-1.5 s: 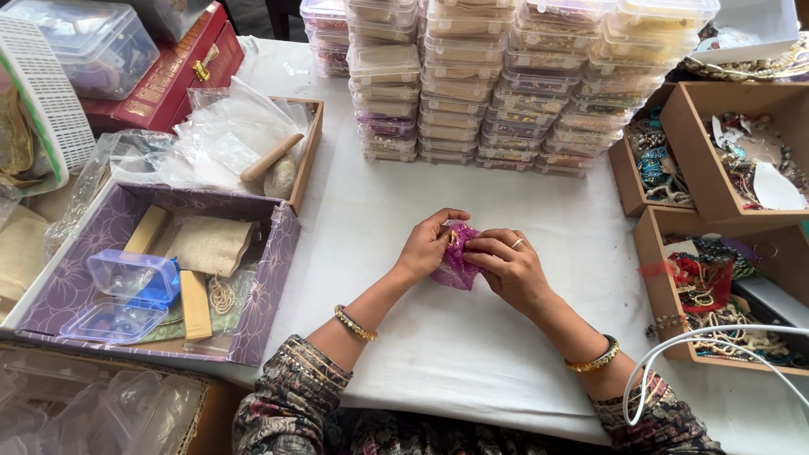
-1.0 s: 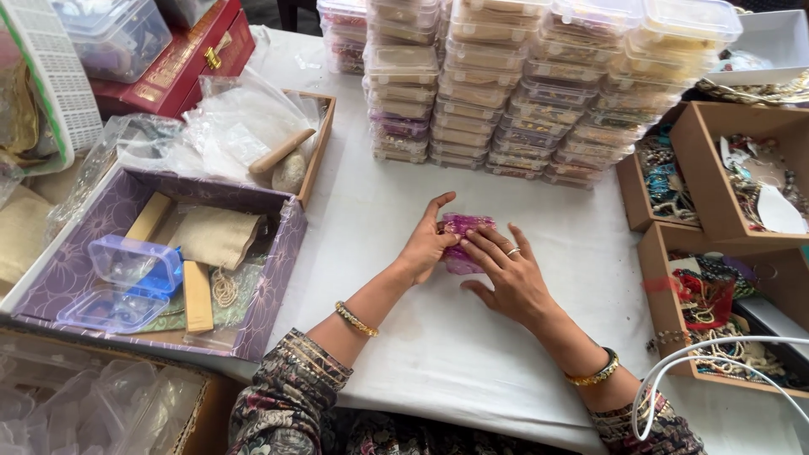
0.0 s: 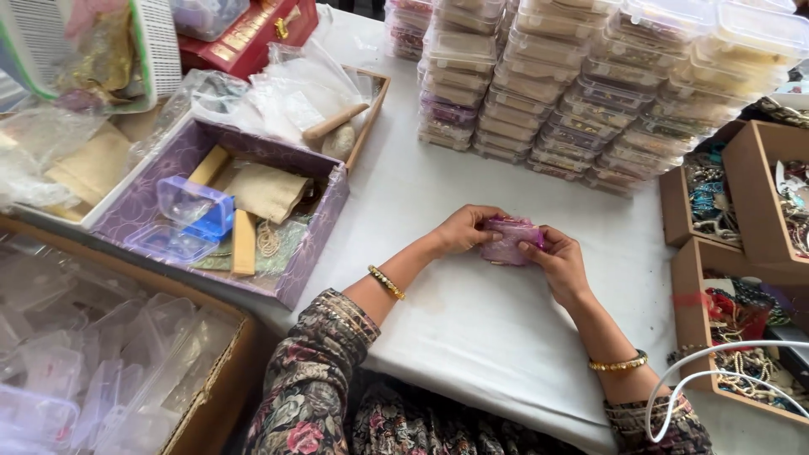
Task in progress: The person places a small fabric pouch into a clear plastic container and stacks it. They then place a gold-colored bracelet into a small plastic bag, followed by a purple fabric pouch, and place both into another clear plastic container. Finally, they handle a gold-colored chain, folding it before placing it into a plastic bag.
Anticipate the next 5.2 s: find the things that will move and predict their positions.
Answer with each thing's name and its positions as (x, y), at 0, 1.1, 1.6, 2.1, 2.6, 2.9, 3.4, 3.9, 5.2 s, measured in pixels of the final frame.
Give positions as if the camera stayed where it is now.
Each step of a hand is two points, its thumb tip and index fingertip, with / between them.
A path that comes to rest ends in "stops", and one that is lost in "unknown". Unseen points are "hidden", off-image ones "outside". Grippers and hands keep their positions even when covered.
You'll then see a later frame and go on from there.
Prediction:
purple fabric pouch: (511, 241) hidden (530, 240) (589, 232) (533, 253) (520, 253) (506, 249) (517, 256) (514, 260)
clear hinged plastic container: hidden hidden outside (502, 249) (504, 245) (495, 241) (503, 245) (513, 252) (510, 245)
left hand: (503, 239)/(515, 224) (185, 298)/(136, 275) outside (503, 206)/(525, 180) (485, 228)/(510, 177) (479, 207)/(484, 183) (491, 220)/(497, 225) (506, 252)/(515, 222) (506, 274)/(499, 250)

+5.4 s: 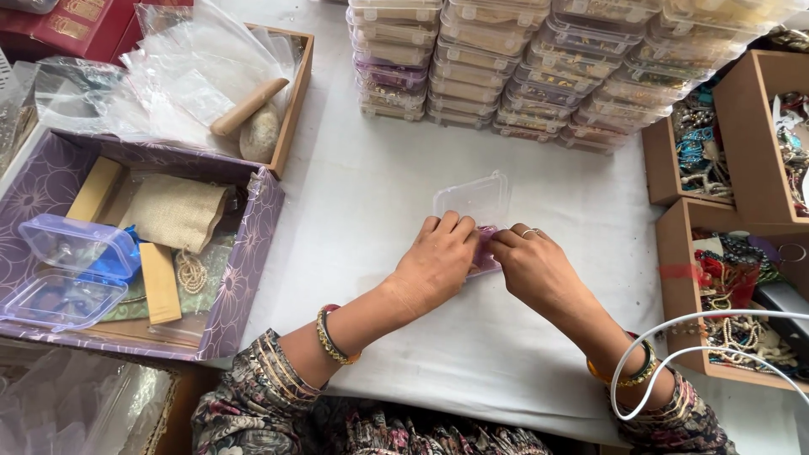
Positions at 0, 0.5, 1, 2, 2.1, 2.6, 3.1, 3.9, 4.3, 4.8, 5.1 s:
purple fabric pouch: (484, 249) (487, 253) (483, 256) (479, 256) (480, 253) outside outside outside stops
clear hinged plastic container: (478, 233) (479, 235) (482, 250) (481, 256) (480, 253) outside outside outside stops
left hand: (471, 264)/(468, 243) (454, 266)/(456, 255) (449, 250)/(465, 250) (477, 292)/(488, 217) (470, 302)/(494, 212) outside outside outside outside outside outside
right hand: (507, 257)/(491, 248) (506, 249)/(487, 242) (534, 211)/(531, 188) (499, 290)/(483, 232) (503, 286)/(489, 211) (506, 231)/(501, 204) (504, 227)/(499, 206) (518, 226)/(514, 208) (488, 237)/(483, 217) (488, 241)/(478, 224) (524, 258)/(518, 231)

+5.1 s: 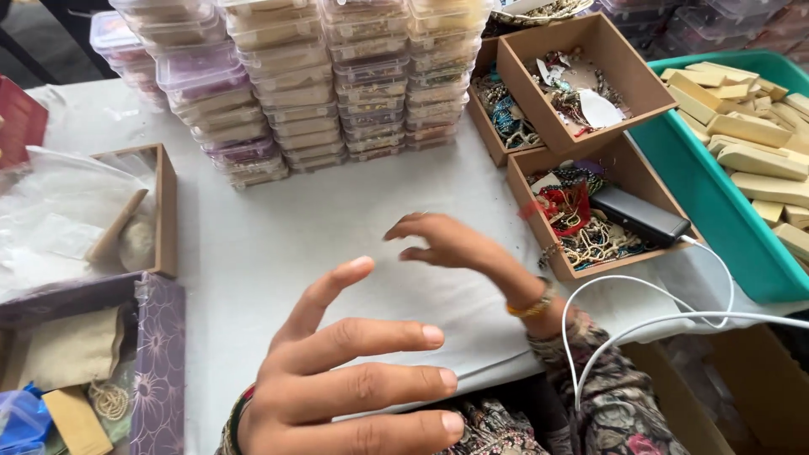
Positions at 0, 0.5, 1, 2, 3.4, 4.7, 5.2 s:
gold-colored chain: hidden hidden hidden (588, 216) (397, 231) (241, 209) (239, 207)
dark beaded necklace: hidden (542, 246) (542, 246) (542, 246) (441, 244) (433, 190) (468, 172)
left hand: (439, 442)/(452, 431) (476, 308)/(480, 288) (434, 291)/(440, 277) (435, 292)/(442, 275) (335, 227)/(347, 226) (222, 218)/(215, 217) (232, 230)/(218, 208)
right hand: (400, 259)/(386, 238) (575, 216)/(570, 207) (563, 207)/(568, 196) (613, 195)/(616, 191) (462, 245)/(454, 228) (467, 162)/(471, 155) (512, 135)/(520, 137)

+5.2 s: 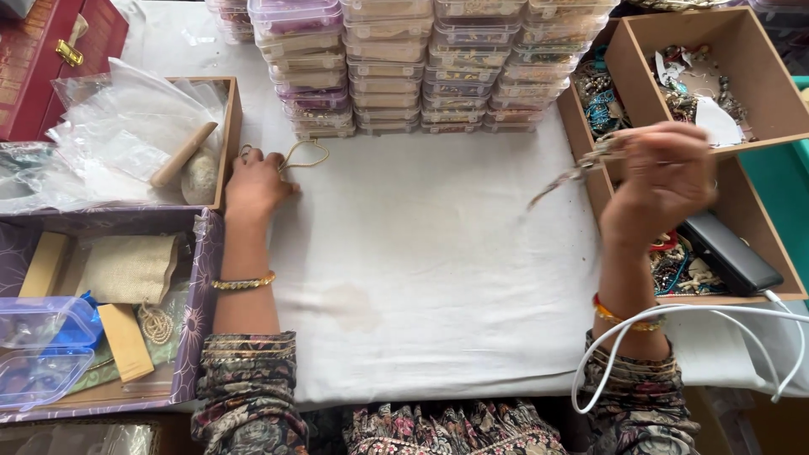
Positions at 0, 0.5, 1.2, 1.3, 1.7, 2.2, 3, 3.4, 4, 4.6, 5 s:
gold-colored chain: (301, 158) (306, 167) (453, 205) (449, 200) (428, 209) (450, 207) (439, 193) (520, 174) (456, 199) (486, 185) (433, 193)
dark beaded necklace: (579, 169) (636, 162) (578, 196) (578, 196) (548, 199) (609, 191) stops
left hand: (290, 181)/(281, 155) (290, 199)/(291, 190) (451, 203)/(446, 201) (435, 195)/(430, 193) (435, 200)/(429, 199) (453, 207)/(447, 207) (407, 177)/(410, 167) (448, 220)/(453, 219) (458, 204)/(459, 213) (451, 201)/(457, 219) (404, 169)/(423, 182)
right hand: (642, 137)/(649, 140) (660, 139)/(659, 130) (441, 228)/(434, 181) (481, 213)/(473, 190) (552, 198)/(544, 189) (498, 197)/(502, 151) (484, 185)/(477, 176) (583, 142)/(586, 140) (455, 208)/(454, 191) (524, 172)/(528, 166) (481, 198)/(481, 198)

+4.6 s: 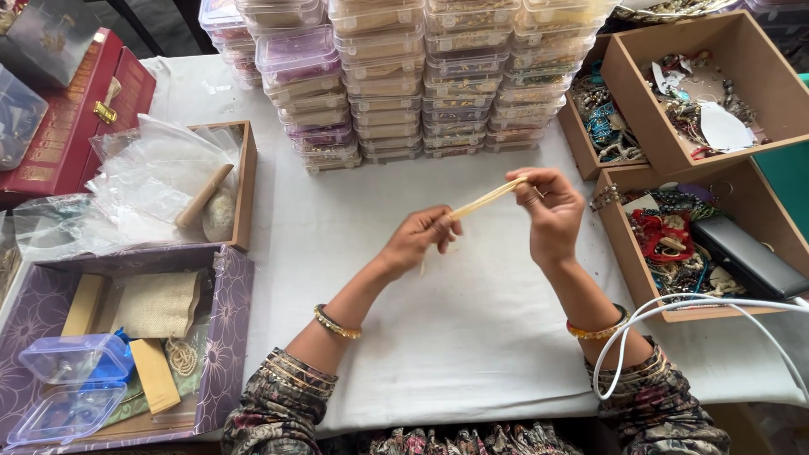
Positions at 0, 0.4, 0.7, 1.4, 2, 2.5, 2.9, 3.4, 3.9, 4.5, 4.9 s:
gold-colored chain: (483, 200) (433, 210) (424, 225) (461, 218) (441, 231) (444, 218) (460, 230) (447, 233) (453, 232) (464, 220) (459, 223)
left hand: (451, 217)/(459, 234) (404, 189)/(423, 200) (414, 198)/(423, 209) (456, 219)/(456, 238) (432, 207)/(449, 219) (433, 201)/(445, 221) (460, 235)/(457, 225) (454, 242)/(453, 215) (452, 226)/(449, 222) (491, 290)/(521, 294) outside
right hand: (518, 184)/(522, 178) (478, 212)/(478, 212) (440, 251)/(439, 244) (469, 217)/(470, 215) (450, 236)/(449, 230) (453, 252)/(439, 225) (470, 243)/(447, 211) (460, 226)/(443, 217) (460, 223)/(443, 216) (465, 218)/(456, 208) (458, 221)/(450, 211)

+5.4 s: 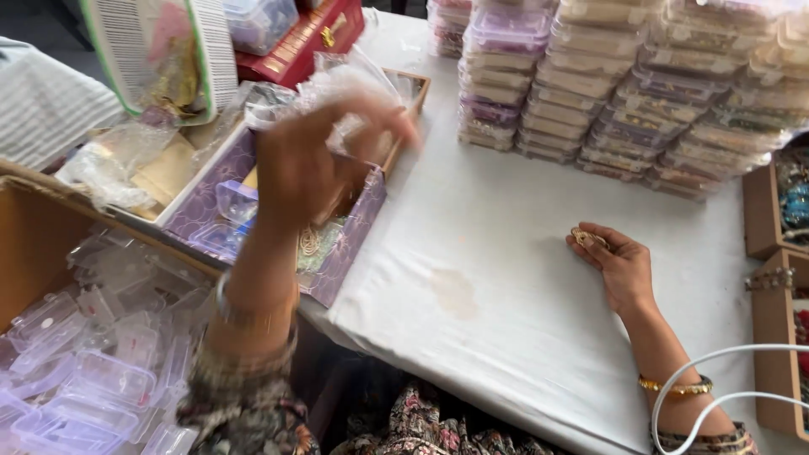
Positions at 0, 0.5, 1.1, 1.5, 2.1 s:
gold-colored chain: (585, 238) (583, 237) (578, 239) (581, 235) (633, 226)
small clear plastic bag: hidden hidden (345, 82) (351, 29) (554, 227)
left hand: (388, 134)/(396, 114) (328, 118)/(314, 99) (321, 98)/(328, 87) (365, 59)/(373, 33) (519, 236)/(526, 205)
right hand: (588, 237)/(581, 227) (583, 238)/(577, 227) (578, 238)/(571, 228) (581, 235)/(575, 224) (629, 223)/(627, 212)

